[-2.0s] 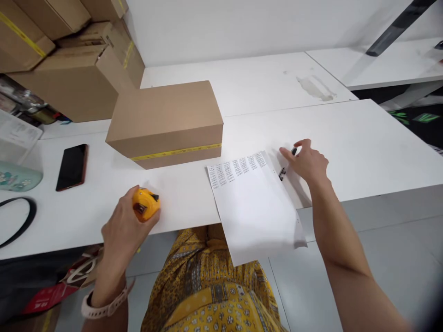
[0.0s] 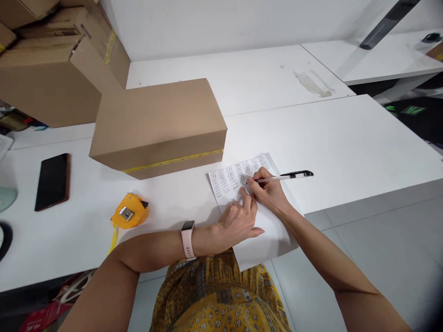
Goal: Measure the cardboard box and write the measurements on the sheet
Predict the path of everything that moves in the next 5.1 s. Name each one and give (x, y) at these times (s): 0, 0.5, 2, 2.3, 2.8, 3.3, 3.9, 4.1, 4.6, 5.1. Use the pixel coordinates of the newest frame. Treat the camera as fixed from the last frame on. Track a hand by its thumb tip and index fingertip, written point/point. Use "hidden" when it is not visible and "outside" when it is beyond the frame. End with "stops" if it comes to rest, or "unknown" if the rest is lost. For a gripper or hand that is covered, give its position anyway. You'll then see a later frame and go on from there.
black and clear pen: (280, 178) (279, 177) (280, 175) (281, 173) (281, 174) (281, 173) (282, 174) (282, 173) (282, 172) (355, 181)
right hand: (247, 178)/(255, 184) (248, 179)/(255, 185) (249, 179)/(258, 183) (250, 178)/(260, 182) (249, 178)/(258, 182) (250, 178)/(258, 181) (252, 178)/(260, 181) (252, 178)/(259, 181) (252, 178)/(260, 181) (312, 161)/(317, 160)

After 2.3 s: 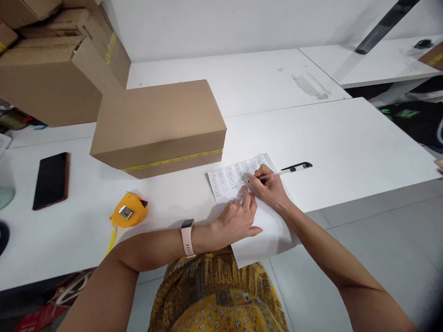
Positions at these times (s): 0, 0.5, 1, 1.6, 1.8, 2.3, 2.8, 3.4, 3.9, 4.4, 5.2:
yellow tape measure: (129, 210) (129, 210) (129, 210) (129, 210) (129, 210) (129, 210) (129, 210) (136, 208) (205, 279) (161, 288) (33, 129)
black and clear pen: (279, 172) (278, 173) (278, 173) (280, 173) (280, 172) (280, 172) (349, 180) (301, 187) stops
left hand: (261, 228)/(250, 195) (261, 228)/(250, 196) (261, 228)/(250, 196) (261, 230)/(250, 197) (262, 229)/(250, 198) (262, 228)/(251, 197) (259, 228)/(251, 196) (148, 204)/(135, 189) (214, 304)/(213, 243) (167, 307)/(179, 240) (44, 117)/(77, 114)
right hand: (249, 178)/(258, 181) (248, 178)/(256, 181) (249, 178)/(257, 181) (251, 178)/(258, 181) (251, 178)/(258, 181) (251, 178)/(258, 181) (309, 161)/(313, 161) (314, 166)/(306, 153) (229, 274)/(213, 254) (209, 282)/(216, 271) (213, 95)/(219, 105)

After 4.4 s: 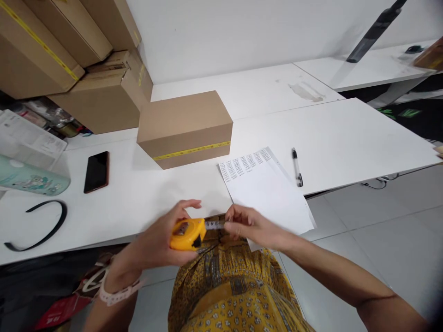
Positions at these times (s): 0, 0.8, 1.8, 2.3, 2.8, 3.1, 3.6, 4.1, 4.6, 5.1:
yellow tape measure: (188, 234) (105, 123) (109, 122) (194, 192) (208, 195) (173, 196) (133, 163) (169, 169) (193, 204) (199, 204)
long cardboard box with yellow tape: (186, 129) (186, 129) (186, 129) (186, 129) (186, 129) (186, 129) (185, 131) (186, 111) stops
left hand: (192, 248)/(199, 206) (114, 115)/(128, 116) (116, 113)/(130, 113) (190, 180)/(199, 175) (200, 169)/(208, 174) (177, 185)/(184, 175) (129, 152)/(130, 150) (172, 160)/(172, 151) (198, 197)/(201, 186) (206, 203)/(208, 190)
right hand: (225, 224)/(229, 226) (222, 99)/(227, 107) (216, 105)/(222, 113) (177, 82)/(184, 92) (180, 93)/(187, 99) (197, 61)/(199, 76) (209, 111)/(212, 105) (201, 68)/(199, 77) (202, 75)/(185, 61) (199, 74)/(185, 75)

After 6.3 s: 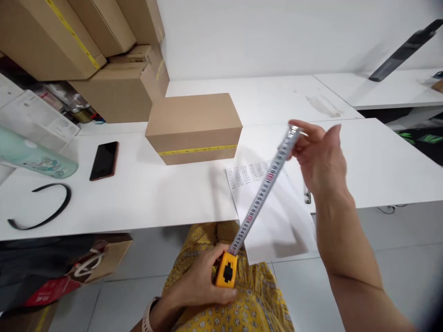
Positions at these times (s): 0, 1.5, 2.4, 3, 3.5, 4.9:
yellow tape measure: (227, 271) (176, 185) stops
black and clear pen: (307, 194) (354, 174) (295, 176) (300, 169) stops
left hand: (233, 296)/(236, 261) (241, 195)/(239, 189) (280, 221)/(271, 189) stops
right hand: (313, 126)/(282, 124) (327, 163)/(326, 158) (267, 167)/(271, 169) (267, 170)/(274, 175) stops

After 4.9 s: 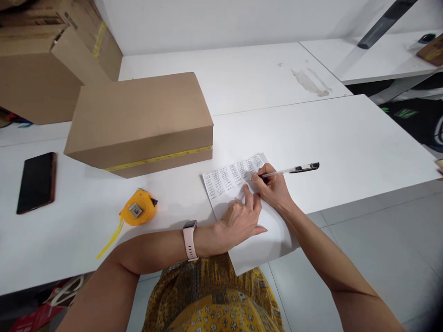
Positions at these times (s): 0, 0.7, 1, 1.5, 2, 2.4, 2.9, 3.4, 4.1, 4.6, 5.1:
yellow tape measure: (139, 208) (139, 208) (139, 208) (139, 208) (139, 208) (139, 208) (139, 208) (139, 208) (154, 218) (143, 266) outside
black and clear pen: (285, 172) (285, 170) (284, 169) (285, 170) (286, 169) (287, 168) (285, 168) (319, 171) (317, 196) stops
left hand: (267, 228)/(255, 195) (266, 229)/(256, 197) (266, 229)/(254, 198) (266, 228)/(254, 197) (266, 228)/(255, 197) (266, 229)/(255, 198) (266, 229)/(255, 198) (262, 228)/(254, 199) (168, 220)/(157, 197) (154, 273)/(155, 212) outside/(33, 115)
right hand: (251, 176)/(259, 181) (252, 175)/(260, 179) (252, 176)/(259, 179) (252, 175)/(259, 179) (253, 175)/(260, 178) (254, 175)/(261, 178) (254, 175)/(261, 178) (282, 159)/(283, 160) (259, 201)/(247, 192) (223, 231)/(222, 216) (201, 96)/(210, 105)

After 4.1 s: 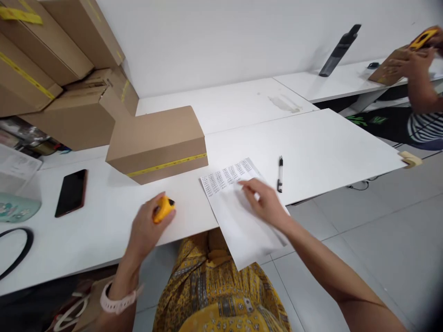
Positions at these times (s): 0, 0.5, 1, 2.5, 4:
yellow tape measure: (163, 209) (159, 223) (70, 148) (160, 220) (95, 197)
long cardboard box with yellow tape: (159, 144) (159, 144) (159, 144) (159, 144) (157, 153)
left hand: (175, 210)/(166, 194) (166, 233)/(166, 196) (74, 142)/(91, 138) (141, 223)/(163, 201) (89, 191)/(103, 178)
right hand: (244, 189)/(235, 184) (211, 195)/(213, 194) (196, 119)/(203, 124) (167, 105)/(172, 115) (189, 133)/(192, 126)

